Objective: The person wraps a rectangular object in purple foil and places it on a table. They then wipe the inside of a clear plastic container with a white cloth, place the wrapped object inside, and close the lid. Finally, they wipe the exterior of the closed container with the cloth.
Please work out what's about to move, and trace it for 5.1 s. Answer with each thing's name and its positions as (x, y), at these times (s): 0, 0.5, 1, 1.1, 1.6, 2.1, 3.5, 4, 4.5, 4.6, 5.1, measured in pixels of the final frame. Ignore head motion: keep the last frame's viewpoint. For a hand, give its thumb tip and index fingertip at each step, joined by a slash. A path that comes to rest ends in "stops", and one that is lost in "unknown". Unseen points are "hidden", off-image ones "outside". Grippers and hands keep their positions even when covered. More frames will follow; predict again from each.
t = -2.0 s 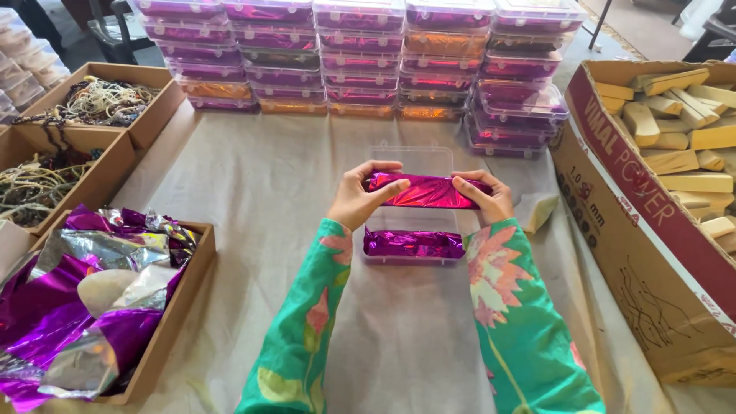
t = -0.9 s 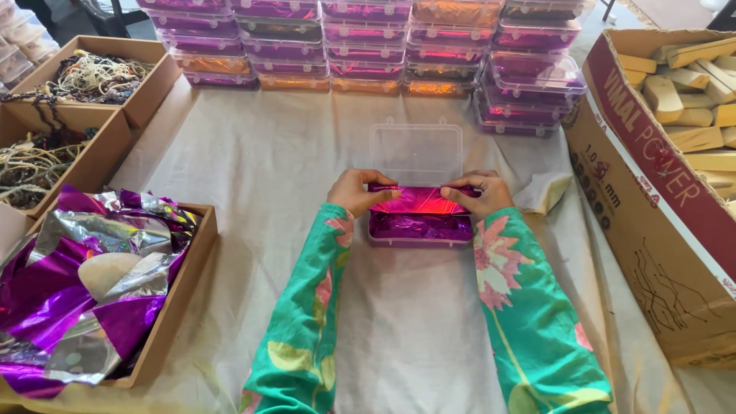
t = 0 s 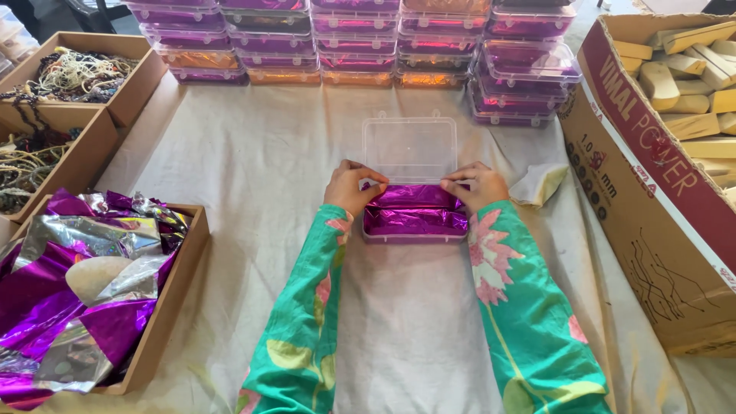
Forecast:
left hand: (384, 188)/(381, 177) (368, 178)/(355, 159) (369, 194)/(366, 172) (368, 196)/(365, 172) (370, 178)/(355, 164) (378, 190)/(365, 188) (352, 186)/(354, 171) (414, 241)/(415, 175) (427, 228)/(419, 182) (436, 236)/(418, 183) (424, 241)/(418, 191)
right hand: (443, 185)/(447, 178) (471, 182)/(472, 174) (448, 194)/(455, 186) (447, 195)/(456, 186) (461, 185)/(467, 168) (450, 195)/(467, 169) (472, 188)/(457, 180) (448, 234)/(442, 175) (465, 231)/(443, 182) (469, 237)/(446, 186) (462, 243)/(435, 189)

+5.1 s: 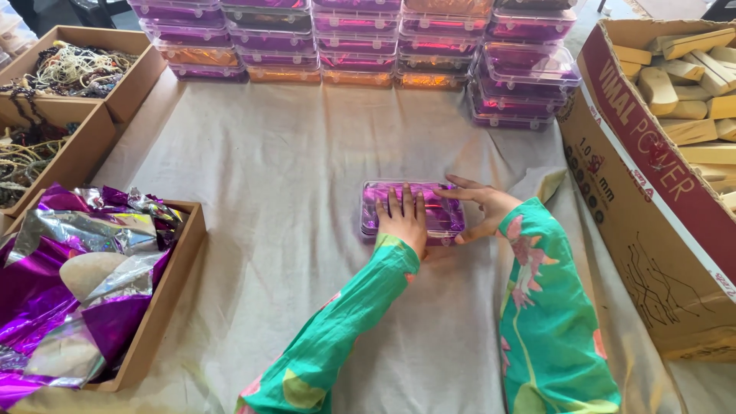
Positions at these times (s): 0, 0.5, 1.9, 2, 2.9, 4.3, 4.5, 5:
clear plastic container with hinged lid: (413, 212) (420, 219) (414, 220) (415, 220) (415, 225) (412, 229) (413, 224) (407, 226)
left hand: (423, 243)/(418, 193) (403, 242)/(416, 201) (382, 232)/(370, 183) (377, 226)/(376, 191) (388, 244)/(389, 216) (394, 251)/(395, 207) (390, 253)/(397, 206) (397, 266)/(399, 210)
right hand: (461, 245)/(435, 190) (447, 259)/(452, 188) (432, 257)/(440, 227) (436, 255)/(441, 224) (453, 244)/(447, 231) (442, 248)/(446, 238) (459, 235)/(468, 224) (530, 188)/(548, 160)

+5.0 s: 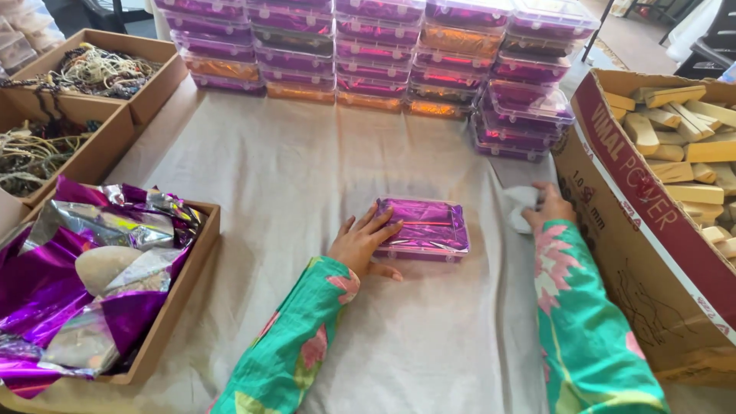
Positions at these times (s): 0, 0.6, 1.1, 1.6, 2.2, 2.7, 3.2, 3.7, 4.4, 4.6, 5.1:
clear plastic container with hinged lid: (422, 229) (421, 230) (421, 230) (421, 230) (400, 220) (390, 222) (391, 225) (399, 225) (403, 227) (409, 227) (407, 235)
white cloth: (523, 207) (406, 235) (419, 232) (409, 222) (412, 219) (391, 219) (383, 237) (387, 224) (402, 213) (395, 231) (396, 237)
left hand: (398, 277)/(401, 224) (391, 223)/(393, 218) (404, 231)/(406, 221) (389, 219)/(388, 210) (370, 222)/(358, 193) (363, 221)/(355, 196) (359, 217)/(353, 194) (360, 216)/(352, 195) (366, 223)/(359, 195) (364, 220)/(356, 197) (363, 218)/(359, 203)
right hand: (521, 211)/(538, 186) (419, 223)/(407, 200) (425, 219)/(411, 195) (433, 226)/(429, 199) (408, 242)/(403, 218) (388, 239)/(379, 202) (379, 239)/(374, 209) (361, 241)/(373, 202) (372, 223)/(386, 191) (363, 249)/(376, 207) (363, 263)/(379, 215)

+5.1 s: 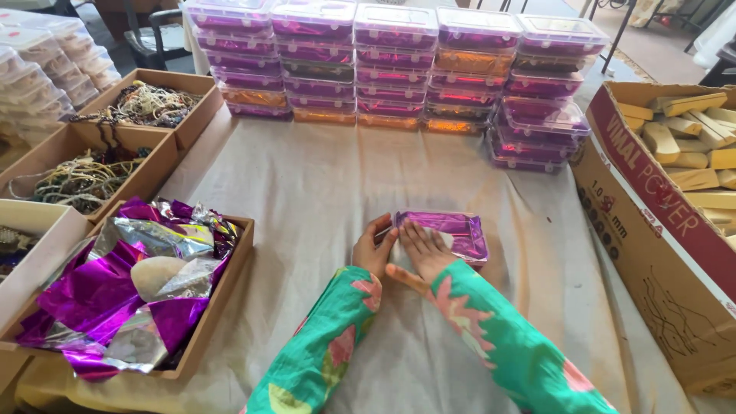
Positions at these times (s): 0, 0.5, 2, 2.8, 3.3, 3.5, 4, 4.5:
white cloth: (427, 246) (465, 233) (437, 260) (465, 231) (444, 263) (465, 246) (464, 231) (426, 241)
left hand: (393, 230)/(388, 216) (395, 230)/(391, 218) (396, 233)/(392, 219) (402, 235)/(396, 219) (406, 238)/(395, 217) (404, 238)/(394, 215) stops
right hand: (394, 273)/(409, 226) (434, 242)/(444, 211) (419, 288)/(425, 235) (431, 248)/(452, 205) (420, 295)/(429, 234) (433, 268)/(450, 219) (431, 245)/(443, 208) (399, 268)/(409, 217)

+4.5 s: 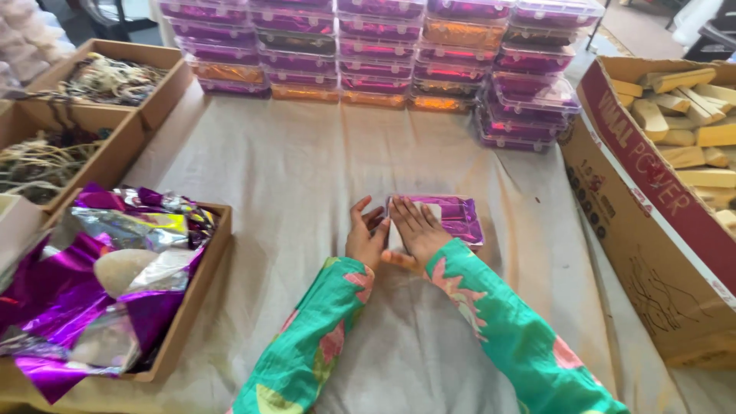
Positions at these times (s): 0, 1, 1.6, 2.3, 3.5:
purple foil-wrapped bar: (439, 209) (439, 209) (439, 209) (439, 209) (456, 207)
clear plastic container with hinged lid: (437, 224) (431, 226) (435, 226) (433, 226) (456, 219)
white cloth: (413, 228) (449, 215) (453, 219) (449, 233) hidden
left hand: (385, 222)/(367, 198) (389, 221)/(377, 199) (394, 221)/(389, 203) (420, 257)/(426, 221) (432, 244)/(413, 214)
right hand: (384, 257)/(395, 202) (416, 240)/(436, 191) (443, 228)/(455, 196) (446, 242)/(441, 215) (455, 235)/(455, 208)

